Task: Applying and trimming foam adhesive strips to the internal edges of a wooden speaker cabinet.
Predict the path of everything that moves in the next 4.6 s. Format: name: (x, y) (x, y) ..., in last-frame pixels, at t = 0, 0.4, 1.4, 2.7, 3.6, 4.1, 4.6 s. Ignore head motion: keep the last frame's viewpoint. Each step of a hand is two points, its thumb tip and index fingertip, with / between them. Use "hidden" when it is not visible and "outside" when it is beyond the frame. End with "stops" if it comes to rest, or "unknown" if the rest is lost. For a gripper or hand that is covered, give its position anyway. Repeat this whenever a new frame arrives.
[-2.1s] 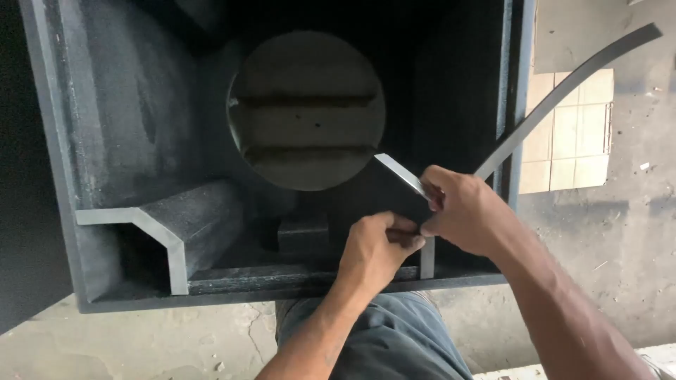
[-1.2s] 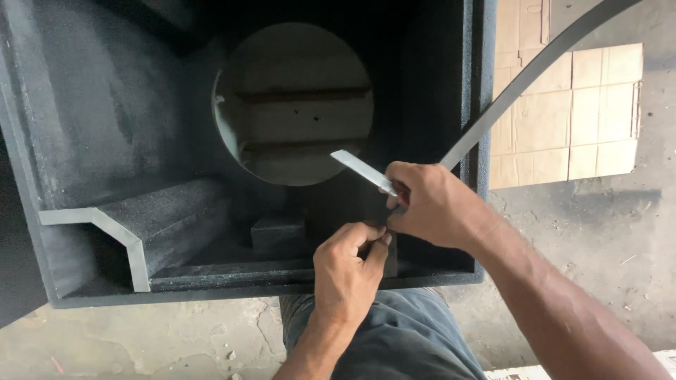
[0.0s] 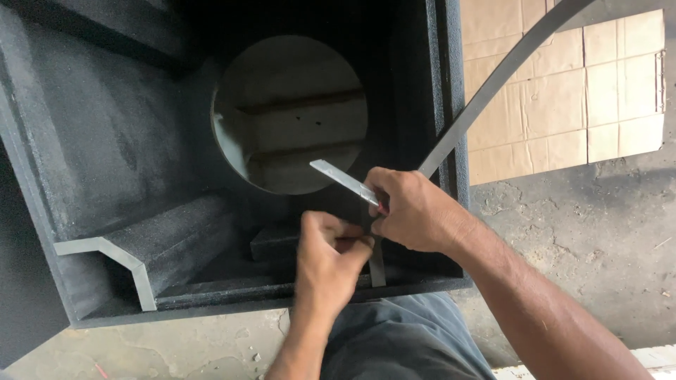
red utility knife: (378, 206) (534, 241) (492, 321) (452, 286) (431, 244) (435, 248) (542, 295)
gray foam adhesive strip: (477, 103) (468, 120) (457, 125) (463, 129) (491, 128) (494, 66) (538, 203)
left hand: (370, 241)/(344, 226) (378, 251)/(357, 226) (368, 244)/(364, 233) (416, 195)/(407, 198) (419, 190)/(412, 199) (417, 171)/(417, 178) (382, 257)/(384, 247)
right hand: (379, 225)/(373, 211) (495, 240)/(493, 211) (482, 318)/(490, 286) (460, 317)/(458, 276) (460, 278)/(432, 242) (467, 285)/(438, 245) (494, 291)/(518, 250)

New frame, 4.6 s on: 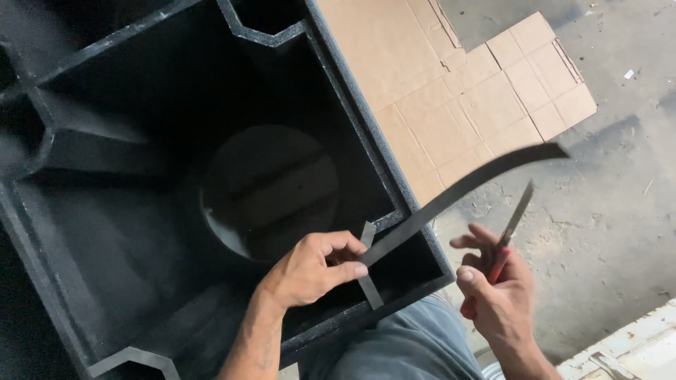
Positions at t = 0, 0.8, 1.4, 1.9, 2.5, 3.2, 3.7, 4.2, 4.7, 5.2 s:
red utility knife: (501, 256) (516, 233) (562, 196) (564, 235) (524, 293) (580, 200) (554, 184) (526, 201) (475, 252) (420, 269)
gray foam adhesive strip: (462, 187) (414, 257) (445, 208) (448, 236) (429, 273) (462, 215) (451, 199) (444, 230) (336, 251) (338, 252)
left hand: (365, 269)/(366, 262) (324, 297)/(324, 276) (374, 245)/(374, 229) (363, 242)/(350, 226) (346, 242)/(326, 221) (370, 245)/(369, 231) (383, 231)/(381, 218) (442, 263)/(423, 199) (385, 241)/(374, 219) (383, 236)/(376, 219)
right hand: (463, 267)/(473, 229) (460, 235)/(464, 237) (494, 191)/(505, 193) (502, 245)/(515, 235) (473, 304)/(483, 288) (513, 198)/(520, 202) (493, 189)/(508, 187) (470, 210)/(471, 206) (450, 254)/(452, 243) (426, 269)/(433, 269)

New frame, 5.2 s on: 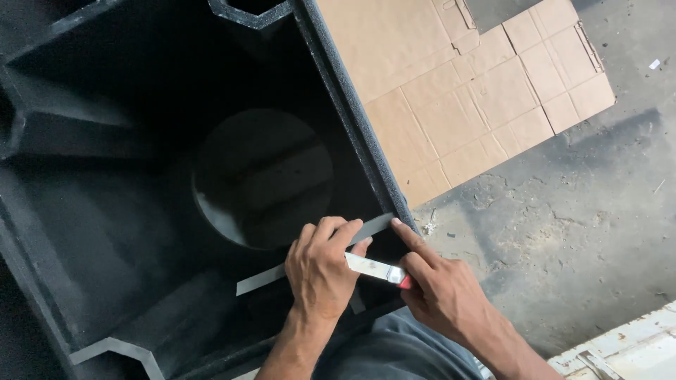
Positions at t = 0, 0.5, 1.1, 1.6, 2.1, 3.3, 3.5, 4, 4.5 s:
red utility knife: (401, 279) (397, 283) (397, 280) (403, 287) (404, 283) (438, 291) (431, 284) (421, 281) (392, 264)
gray foam adhesive strip: (317, 256) (319, 258) (319, 255) (322, 255) (322, 255) (322, 243) stops
left hand: (366, 241)/(358, 224) (368, 240)/(360, 223) (371, 237)/(362, 224) (369, 240)/(363, 222) (348, 246)/(341, 229) (349, 232)/(340, 232) (347, 234)/(342, 236) (348, 234)/(342, 239) (342, 234)/(344, 237)
right hand: (408, 278)/(414, 281) (405, 279)/(407, 283) (407, 276)/(408, 281) (409, 281)/(413, 288) (408, 283)/(408, 280) (441, 314)/(432, 279) (435, 305)/(425, 270) (427, 300)/(417, 266) (398, 283)/(388, 248)

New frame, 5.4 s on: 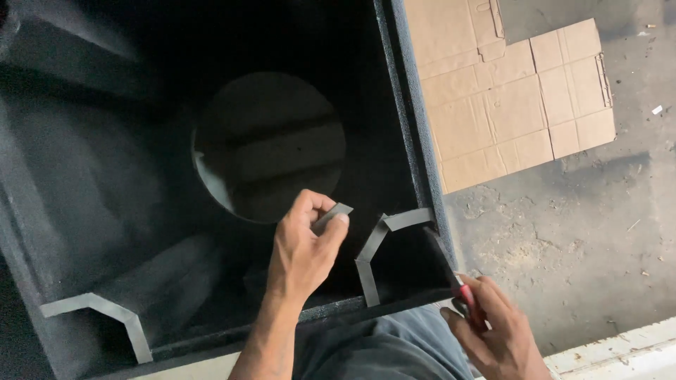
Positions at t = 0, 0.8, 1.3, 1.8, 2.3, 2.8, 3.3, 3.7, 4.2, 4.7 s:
red utility knife: (463, 291) (433, 208) (410, 211) (402, 213) (429, 229) (410, 245) (544, 240) (513, 248) (558, 262) (547, 210)
gray foam adhesive strip: (317, 227) (363, 223) (346, 230) (344, 233) (341, 234) (353, 238) (348, 226) (359, 224) (340, 223) (336, 219)
left hand: (342, 219)/(336, 220) (385, 225)/(384, 207) (375, 237)/(358, 205) (380, 233)/(356, 206) (376, 234)/(350, 206) (377, 236)/(357, 210) (382, 229)/(358, 207) (391, 231)/(367, 210) (372, 215)/(355, 199) (386, 234)/(336, 204)
right hand: (445, 319)/(449, 286) (409, 238)/(431, 228) (403, 231)/(408, 225) (400, 231)/(397, 223) (411, 249)/(405, 231) (410, 255)/(398, 223) (493, 251)/(518, 215) (472, 259)/(489, 221) (508, 266)/(528, 233) (511, 229)/(512, 201)

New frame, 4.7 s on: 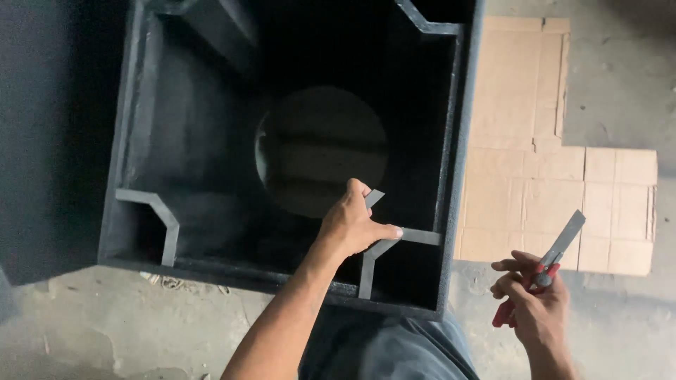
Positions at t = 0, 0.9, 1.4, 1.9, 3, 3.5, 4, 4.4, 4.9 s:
red utility knife: (542, 273) outside (563, 359) outside outside outside outside outside outside
gray foam adhesive strip: (363, 208) outside (501, 339) (629, 282) (547, 39) outside outside outside outside
left hand: (399, 234)/(367, 198) outside/(395, 349) (366, 359)/(358, 347) (606, 370)/(589, 354) (535, 54)/(520, 36) outside outside outside outside
right hand: (506, 280)/(514, 256) outside (569, 343)/(546, 363) outside/(675, 302) (600, 5)/(600, 0) outside outside outside outside

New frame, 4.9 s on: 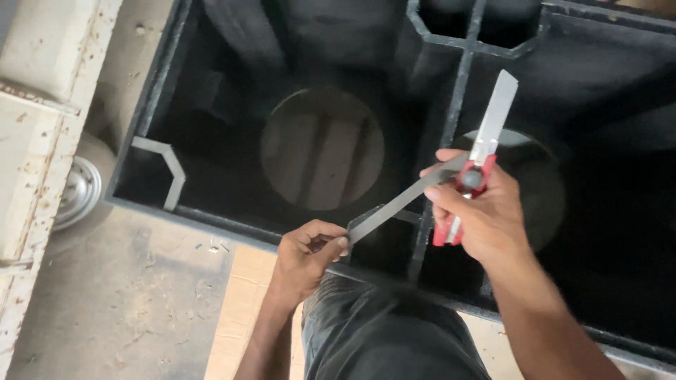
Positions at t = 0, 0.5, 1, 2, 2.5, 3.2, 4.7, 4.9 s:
red utility knife: (475, 169) (391, 166) (387, 185) (476, 304) (455, 302) stops
gray foam adhesive strip: (404, 198) (361, 200) (364, 205) (430, 217) (416, 232) stops
left hand: (348, 243)/(347, 232) (334, 245)/(338, 246) (335, 247)/(337, 250) (419, 269)/(427, 269) (408, 278)/(415, 270) (407, 278)/(418, 267) (405, 286)/(417, 268) (405, 287)/(415, 269)
right hand: (428, 194)/(440, 157) (358, 191)/(371, 159) (362, 201)/(370, 188) (482, 321)/(473, 295) (462, 309)/(449, 300) (459, 315)/(446, 300) stops

